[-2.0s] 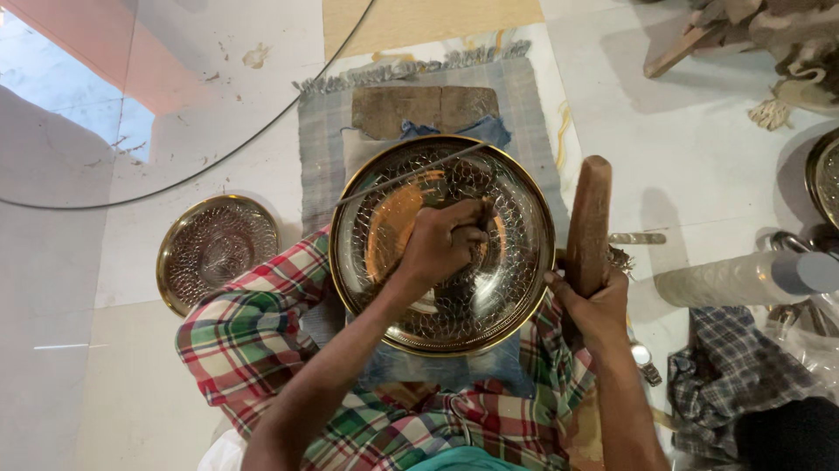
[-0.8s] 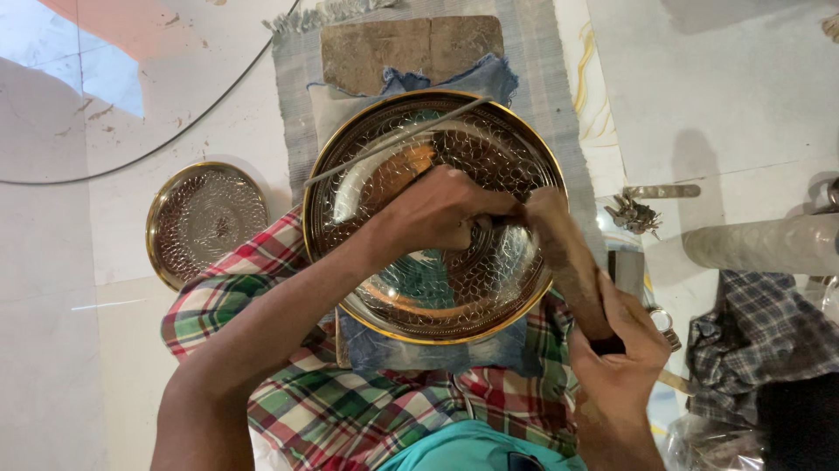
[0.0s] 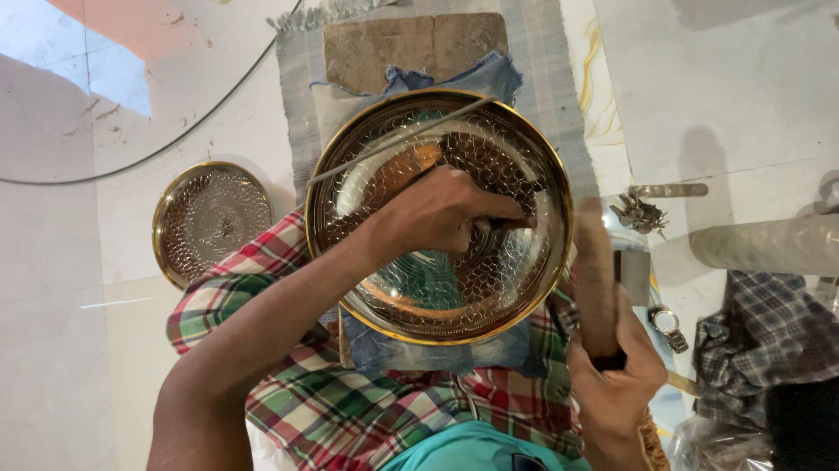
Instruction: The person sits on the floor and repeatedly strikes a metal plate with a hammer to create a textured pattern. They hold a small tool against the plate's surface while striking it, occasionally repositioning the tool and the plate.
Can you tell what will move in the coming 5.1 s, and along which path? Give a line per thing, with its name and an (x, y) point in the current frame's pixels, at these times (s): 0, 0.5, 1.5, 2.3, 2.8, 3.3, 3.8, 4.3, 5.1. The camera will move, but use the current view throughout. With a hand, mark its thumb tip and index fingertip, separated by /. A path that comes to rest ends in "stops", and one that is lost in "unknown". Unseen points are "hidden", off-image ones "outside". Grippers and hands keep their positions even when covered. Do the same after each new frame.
wooden mallet stick: (595, 281) (593, 327) (572, 285) (605, 248) (602, 252) (569, 273) (667, 332) (549, 316) (633, 205)
small metal punch: (514, 224) (517, 242) (515, 237) (505, 207) (508, 216) (505, 226) (514, 240) (521, 247) (487, 192)
left hand: (471, 230)/(525, 215) (482, 236)/(515, 237) (466, 236)/(523, 225) (468, 216)/(510, 199) (466, 222)/(508, 205) (462, 226)/(513, 218) (471, 241)/(523, 231) (489, 233)/(528, 244) (457, 204)/(489, 182)
right hand: (572, 343)/(605, 287) (557, 359)/(603, 325) (561, 347)/(594, 299) (577, 313)/(620, 256) (598, 317)/(622, 255) (585, 333)/(613, 284) (586, 350)/(627, 320) (559, 368)/(583, 325) (616, 278)/(648, 214)

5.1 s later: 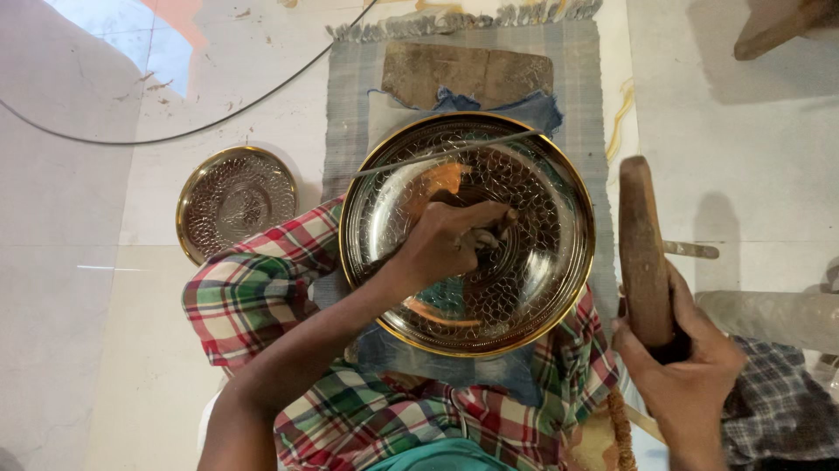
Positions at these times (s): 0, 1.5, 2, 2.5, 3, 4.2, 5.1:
wooden mallet stick: (645, 255) (582, 323) (587, 286) (591, 253) (553, 244) (546, 264) (557, 272)
small metal punch: (506, 220) (516, 243) (511, 241) (488, 235) (472, 233) (463, 223) (491, 245)
left hand: (475, 226)/(510, 211) (475, 249)/(524, 239) (476, 239)/(514, 231) (448, 248)/(485, 220) (440, 250)/(473, 227) (454, 236)/(469, 225) (461, 249)/(507, 238)
right hand: (619, 324)/(658, 266) (568, 384)/(603, 330) (594, 346)/(628, 291) (588, 316)/(605, 245) (578, 317)/(569, 247) (559, 329)/(570, 256) (587, 334)/(598, 269)

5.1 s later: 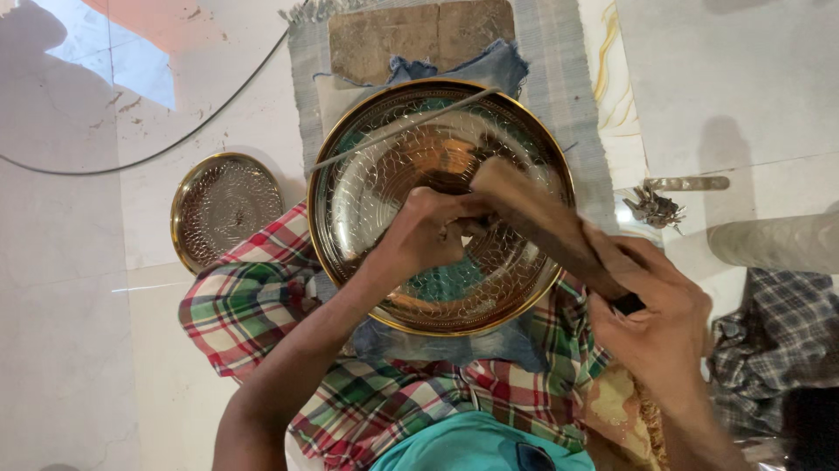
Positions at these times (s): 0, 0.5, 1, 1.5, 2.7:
wooden mallet stick: (552, 232) (570, 267) (559, 284) (595, 288) (563, 278)
small metal punch: (482, 213) (500, 226) (496, 230) (496, 236) (484, 205)
left hand: (453, 222)/(498, 203) (467, 230)/(506, 223) (460, 239)/(504, 224) (445, 242)/(502, 224) (454, 215)/(483, 182)
right hand: (591, 290)/(594, 222) (590, 326)/(610, 266) (582, 339)/(612, 283) (571, 340)/(602, 285) (564, 341)/(588, 280)

